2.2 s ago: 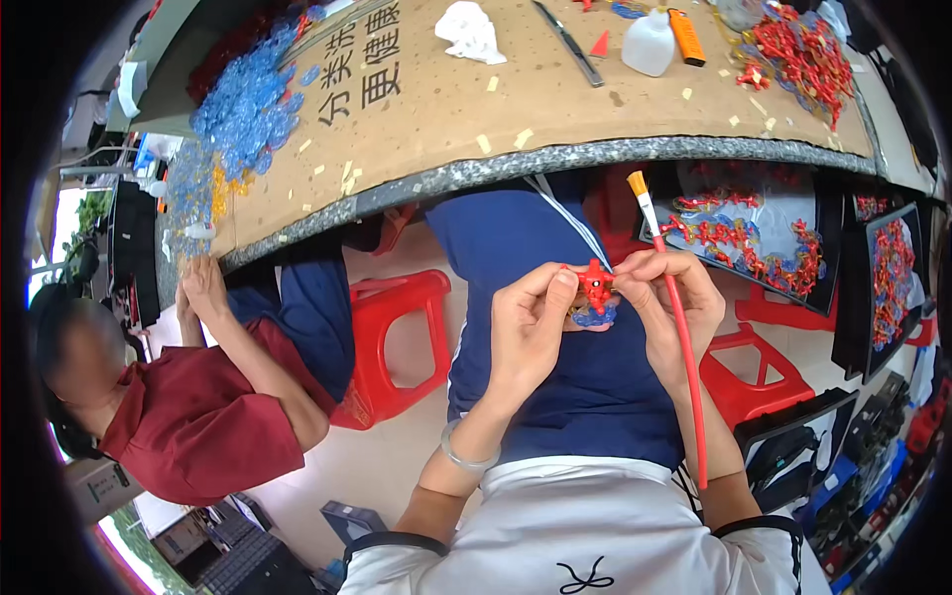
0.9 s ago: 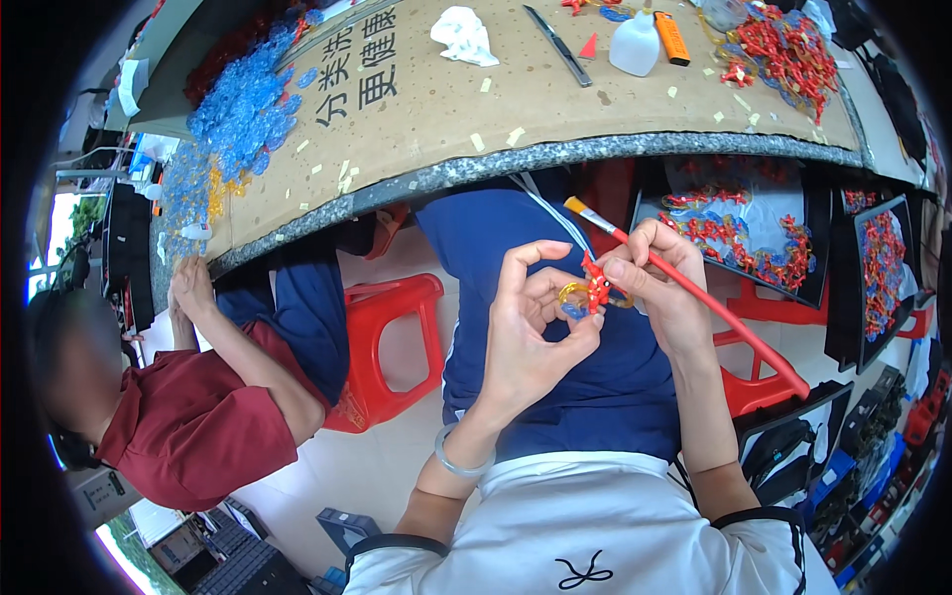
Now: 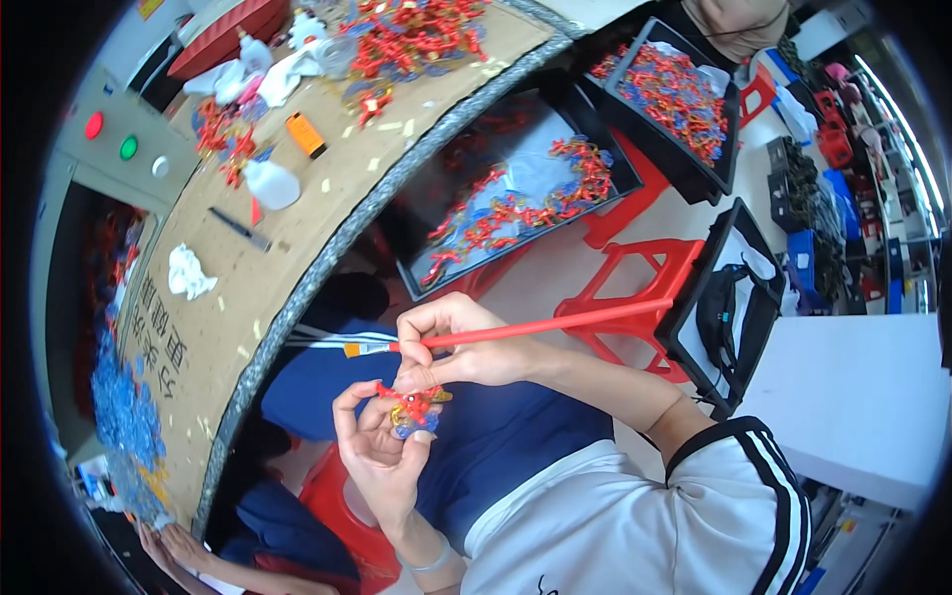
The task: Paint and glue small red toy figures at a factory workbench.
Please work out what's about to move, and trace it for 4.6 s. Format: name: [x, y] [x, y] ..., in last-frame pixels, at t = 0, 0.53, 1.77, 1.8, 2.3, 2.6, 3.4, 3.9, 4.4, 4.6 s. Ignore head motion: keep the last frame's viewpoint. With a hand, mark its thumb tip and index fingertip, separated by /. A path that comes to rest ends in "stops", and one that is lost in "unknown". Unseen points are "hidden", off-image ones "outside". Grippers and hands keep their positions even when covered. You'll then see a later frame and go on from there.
red-handled paintbrush: [506, 332] [757, 208] [554, 213] [554, 200] [517, 156] [496, 172] [380, 257] [238, 270] [270, 229] [280, 231]
red toy figure with yellow rings and blue base: [415, 408] [679, 172] hidden hidden hidden hidden hidden hidden hidden hidden
red toy figure with yellow rings and blue base: hidden hidden hidden hidden hidden hidden [288, 379] [238, 324] [248, 319] [245, 318]
left hand: [428, 425]/[373, 381] [394, 391]/[372, 358] [357, 409]/[353, 391] [359, 407]/[355, 389] [376, 406]/[371, 386] [384, 404]/[380, 384] [299, 380]/[280, 347] [250, 330]/[226, 313] stops
right hand: [403, 387]/[436, 365] [694, 159]/[708, 171] [552, 185]/[540, 171] [560, 184]/[545, 172] [477, 162]/[464, 135] [508, 171]/[499, 153] [332, 331]/[315, 298] [224, 296]/[219, 272] [248, 285]/[248, 278] [250, 293]/[249, 287]

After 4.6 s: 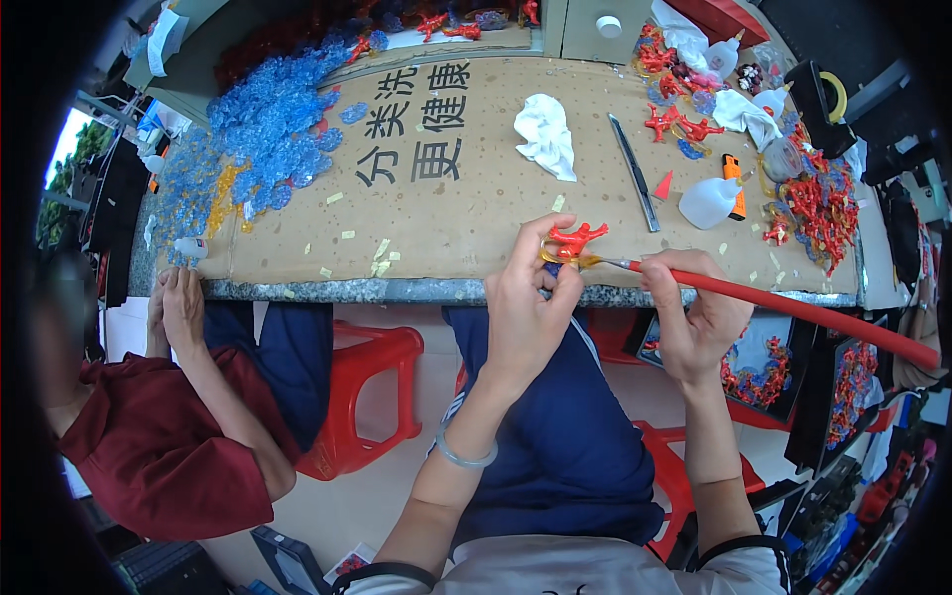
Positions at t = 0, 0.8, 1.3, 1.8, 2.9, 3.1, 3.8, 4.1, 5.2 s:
red-handled paintbrush: [751, 295] [747, 303] [737, 312] [735, 321] [734, 336] [691, 355] [676, 331] [672, 337] [721, 340]
red toy figure with yellow rings and blue base: [571, 247] [572, 249] [571, 249] [571, 250] [575, 327] [591, 357] [578, 305] [570, 315] [561, 295]
left hand: [566, 267]/[566, 222] [568, 269]/[566, 223] [563, 268]/[566, 224] [569, 269]/[566, 226] [555, 334]/[587, 275] [564, 349]/[621, 328] [549, 281]/[566, 279] [540, 289]/[559, 294] [573, 331]/[548, 275]
right hand: [649, 268]/[652, 263] [643, 274]/[645, 269] [649, 277]/[649, 277] [646, 279]/[647, 279] [686, 294]/[690, 280] [622, 337]/[654, 333] [606, 291]/[653, 302] [597, 310]/[653, 318] [739, 361]/[673, 299]

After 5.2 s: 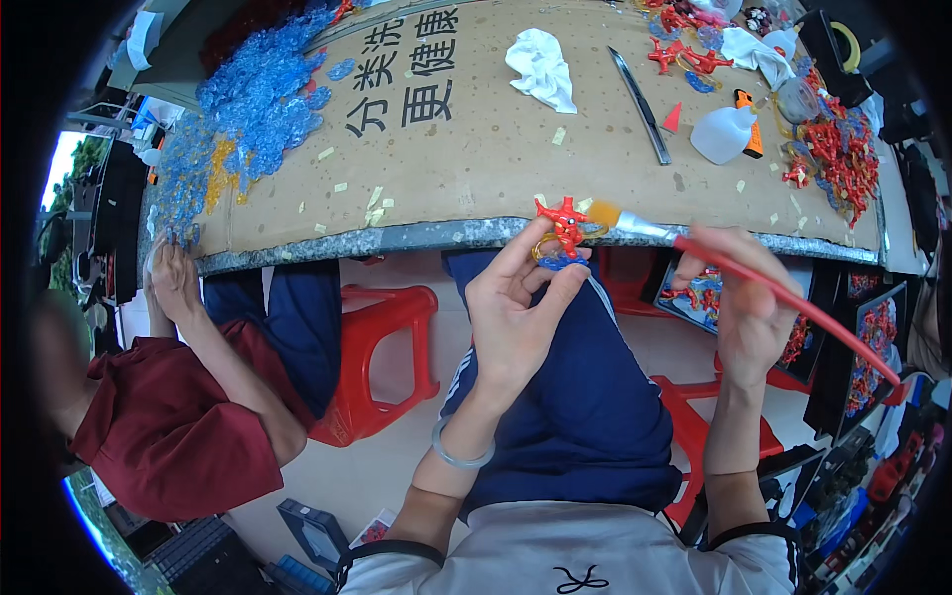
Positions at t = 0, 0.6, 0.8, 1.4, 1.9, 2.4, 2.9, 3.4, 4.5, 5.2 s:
red-handled paintbrush: [747, 274] [722, 301] [720, 288] [738, 297] [725, 282] [636, 131] [593, 51] stops
red toy figure with yellow rings and blue base: [567, 232] [597, 279] [597, 288] [612, 306] [606, 304] [546, 280] [561, 200] [608, 174] [603, 164] [604, 163]
white plastic glue bottle: [723, 134] [723, 134] [723, 134] [723, 134] [723, 134] [723, 134] [723, 134] [734, 153] [684, 223] [684, 222]
left hand: [581, 271]/[552, 212] [588, 298]/[561, 233] [584, 312]/[561, 242] [592, 327]/[574, 262] [598, 326]/[593, 272] [553, 305]/[543, 246] [572, 230]/[556, 170] [618, 198]/[604, 143] [614, 185]/[599, 135] [612, 183]/[598, 132]
right hand: [768, 299]/[689, 231] [630, 249]/[667, 248] [623, 256]/[672, 251] [639, 271]/[694, 266] [622, 257]/[672, 247] [597, 117]/[593, 109] [663, 118]/[700, 106] [710, 153]/[736, 125] [661, 226]/[690, 189] [663, 227]/[691, 189]

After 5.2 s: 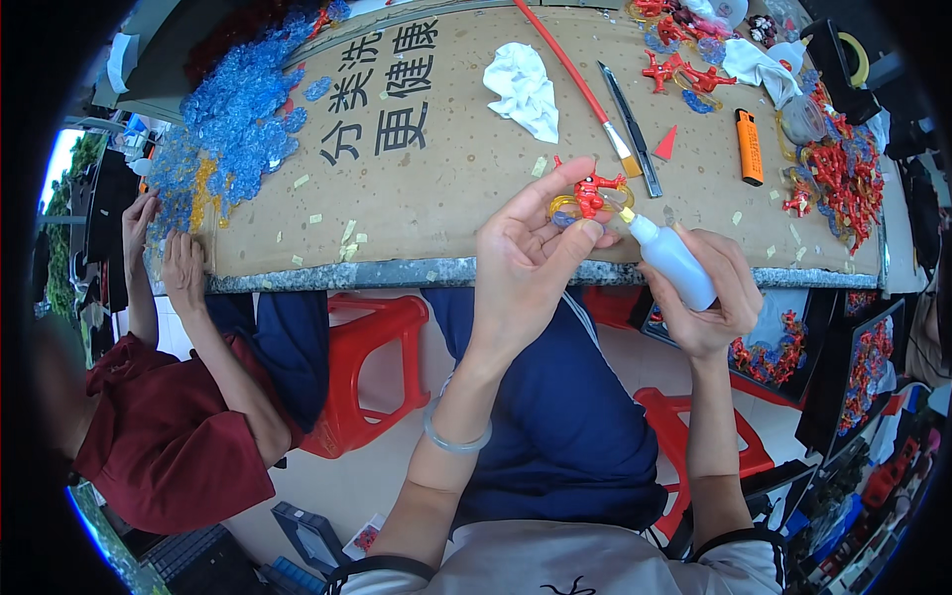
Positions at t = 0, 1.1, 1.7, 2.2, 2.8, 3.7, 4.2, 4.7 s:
red toy figure with yellow rings and blue base: [588, 198] [584, 195] [595, 195] [606, 218] [618, 245] [624, 242] [616, 246] [614, 246]
white plastic glue bottle: [672, 262] [678, 261] [740, 198] [727, 163] stops
left hand: [595, 222]/[582, 162] [590, 219]/[582, 164] [606, 230]/[567, 149] [607, 248]/[564, 160] [603, 269]/[594, 179] [614, 267]/[602, 174] [636, 296]/[622, 199] [637, 286]/[623, 196]
right hand: [650, 264]/[682, 226] [657, 264]/[685, 222] [721, 201]/[753, 164] [711, 204]/[723, 179] [642, 233]/[641, 224] [647, 225]/[646, 225] [635, 224]/[623, 214] [633, 219]/[620, 204]

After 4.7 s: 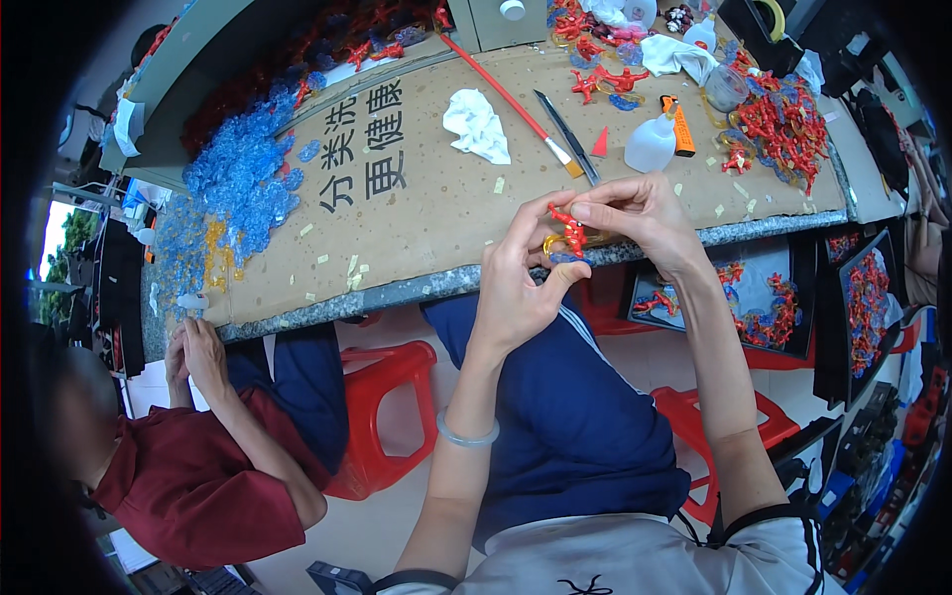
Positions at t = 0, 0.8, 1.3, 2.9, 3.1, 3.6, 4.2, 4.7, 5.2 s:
red-handled paintbrush: [510, 101] [510, 101] [510, 101] [510, 101] [510, 101] [505, 93] [686, 197] [628, 194] [625, 288]
red toy figure with yellow rings and blue base: [570, 237] [616, 309] [866, 323] hidden hidden hidden hidden hidden hidden
red toy figure with yellow rings and blue base: hidden hidden hidden [614, 315] [484, 276] [454, 219] [466, 241] [460, 261] [458, 270]
left hand: [596, 265]/[567, 194] [539, 271]/[512, 185] [542, 245]/[525, 191] [606, 319]/[645, 276] [487, 275]/[481, 238] [473, 230]/[474, 205] [497, 267]/[469, 258] [462, 291]/[447, 250] [452, 293]/[464, 253]
right hand: [579, 211]/[569, 203] [632, 283]/[612, 277] [868, 320]/[866, 324] [635, 295]/[629, 288] [539, 221]/[533, 245] [557, 135]/[554, 126] [552, 225]/[550, 200] [552, 178]/[525, 140] [503, 237]/[541, 229]

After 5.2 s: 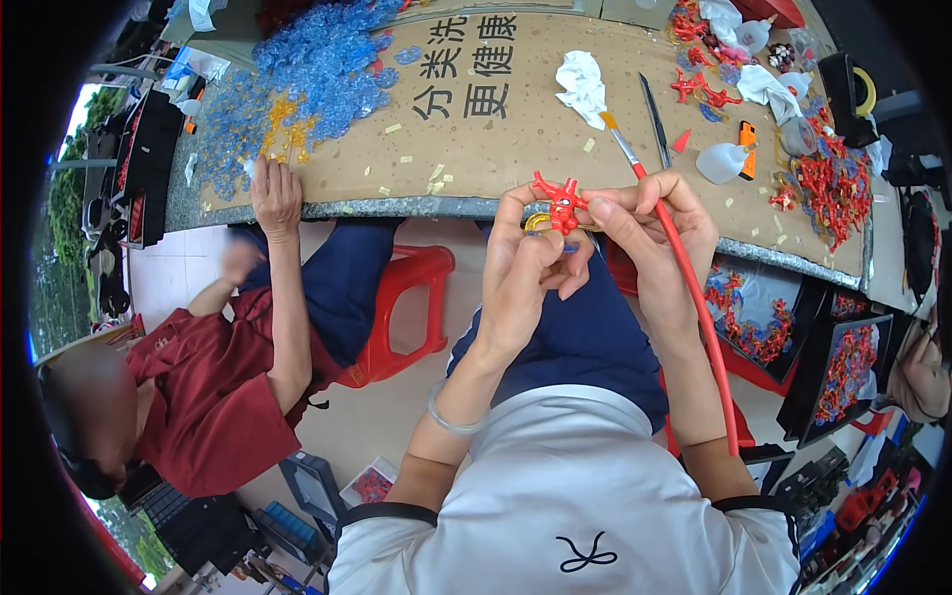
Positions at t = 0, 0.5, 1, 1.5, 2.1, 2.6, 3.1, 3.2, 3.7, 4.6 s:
red-handled paintbrush: [686, 274] [683, 270] [679, 251] [677, 240] [669, 245] [680, 261] [682, 262] [679, 263] [694, 260] [685, 242]
red toy figure with yellow rings and blue base: [561, 213] [564, 224] [573, 230] [585, 230] [592, 227] [570, 209] [572, 207] [567, 209] [568, 216] [560, 224]
left hand: [553, 230]/[564, 198] [569, 241]/[540, 185] [579, 250]/[549, 184] [595, 259]/[562, 191] [598, 254]/[568, 186] [580, 242]/[534, 171] [576, 230]/[569, 189] [574, 232]/[574, 207] [575, 235]/[574, 217] [566, 241]/[566, 228]
right hand: [606, 201]/[635, 206] [598, 199]/[631, 197] [588, 197]/[613, 194] [603, 202]/[636, 200] [618, 199]/[635, 198] [607, 214]/[650, 207] [614, 207]/[656, 212] [610, 208]/[649, 212] [598, 202]/[638, 200] [583, 196]/[624, 193]

